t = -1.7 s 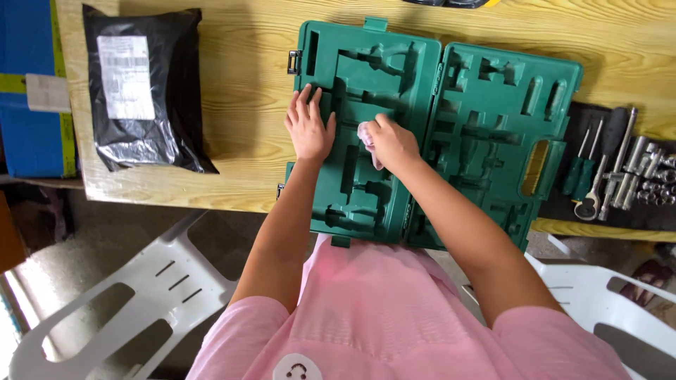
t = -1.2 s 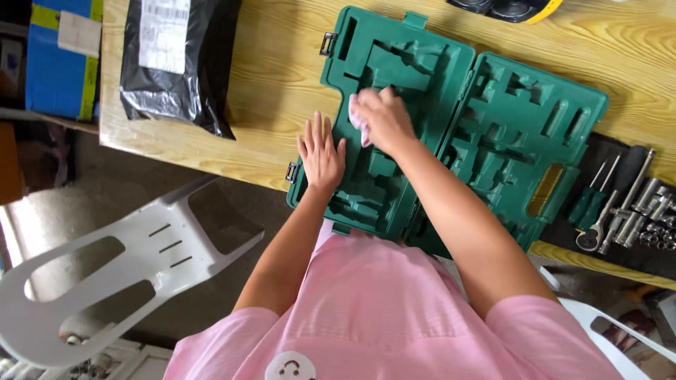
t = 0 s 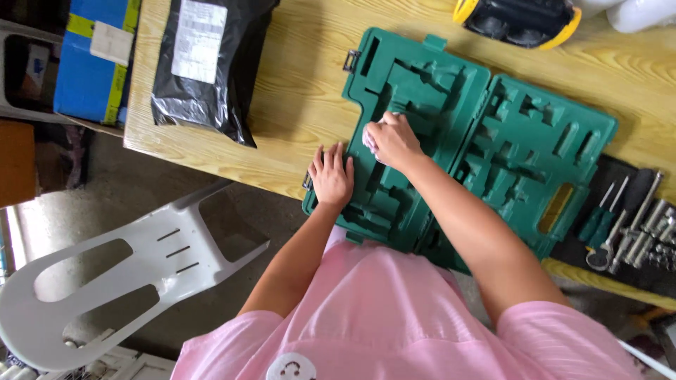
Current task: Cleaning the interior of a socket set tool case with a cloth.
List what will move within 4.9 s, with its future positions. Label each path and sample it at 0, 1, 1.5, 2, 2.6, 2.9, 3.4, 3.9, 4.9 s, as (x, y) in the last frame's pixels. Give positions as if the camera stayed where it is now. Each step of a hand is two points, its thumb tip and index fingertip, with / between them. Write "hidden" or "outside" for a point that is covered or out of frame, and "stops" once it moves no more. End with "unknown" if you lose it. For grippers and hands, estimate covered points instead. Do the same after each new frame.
pale pink cloth: (371, 137) (450, 204) (446, 217) (363, 222) (388, 178) (365, 234) (506, 228) (534, 179) (474, 192)
left hand: (352, 158)/(340, 141) (432, 216)/(417, 195) (399, 197)/(397, 199) (321, 184)/(347, 176) (309, 200)/(324, 196) (336, 208)/(339, 195) (463, 230)/(469, 215) (456, 223)/(447, 217) (434, 207)/(435, 210)
right hand: (375, 141)/(375, 135) (484, 193)/(452, 180) (465, 236)/(467, 235) (383, 250)/(375, 243) (370, 191)/(362, 194) (374, 218)/(376, 217) (522, 221)/(522, 221) (534, 178)/(545, 167) (476, 197)/(471, 191)

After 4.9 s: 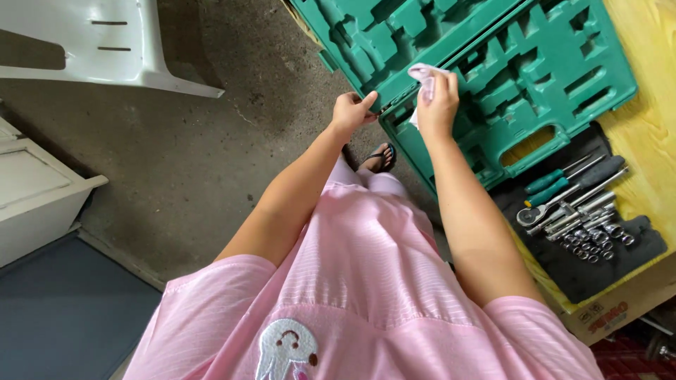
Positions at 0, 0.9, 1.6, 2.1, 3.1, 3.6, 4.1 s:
pale pink cloth: (423, 84) (421, 162) (440, 168) (430, 156) (448, 148) (436, 166) (467, 168)
left hand: (374, 93)/(372, 101) (368, 83)/(368, 90) (357, 71)/(356, 80) (389, 99)/(395, 112) (393, 101)/(403, 114) (390, 103)/(398, 116) (393, 141)/(379, 112)
right hand: (421, 94)/(421, 81) (417, 171)/(411, 156) (443, 182)/(432, 170) (431, 164)/(426, 149) (446, 157)/(444, 151) (441, 173)/(435, 158) (473, 172)/(478, 153)

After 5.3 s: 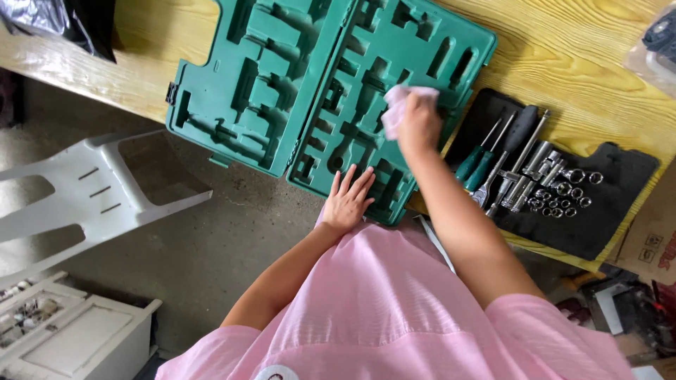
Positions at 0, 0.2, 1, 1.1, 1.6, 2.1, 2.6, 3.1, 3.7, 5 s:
pale pink cloth: (402, 108) (387, 154) (363, 130) (352, 151) (325, 150) (310, 151) (335, 114) (342, 101) (385, 14) (375, 16)
left hand: (372, 201)/(373, 174) (370, 203)/(372, 176) (371, 203)/(370, 187) (370, 205)/(366, 194) (368, 204)/(365, 194) (368, 210)/(362, 200) (306, 122)/(301, 108) (301, 118)/(302, 109) (341, 72)/(339, 53) (343, 67)/(335, 44)
right hand: (406, 107)/(410, 103) (392, 155)/(392, 150) (366, 134)/(364, 126) (358, 151)/(351, 144) (328, 155)/(321, 151) (314, 147)/(309, 143) (337, 124)/(336, 122) (342, 109)/(341, 104) (394, 11)/(394, 5) (386, 12)/(384, 0)

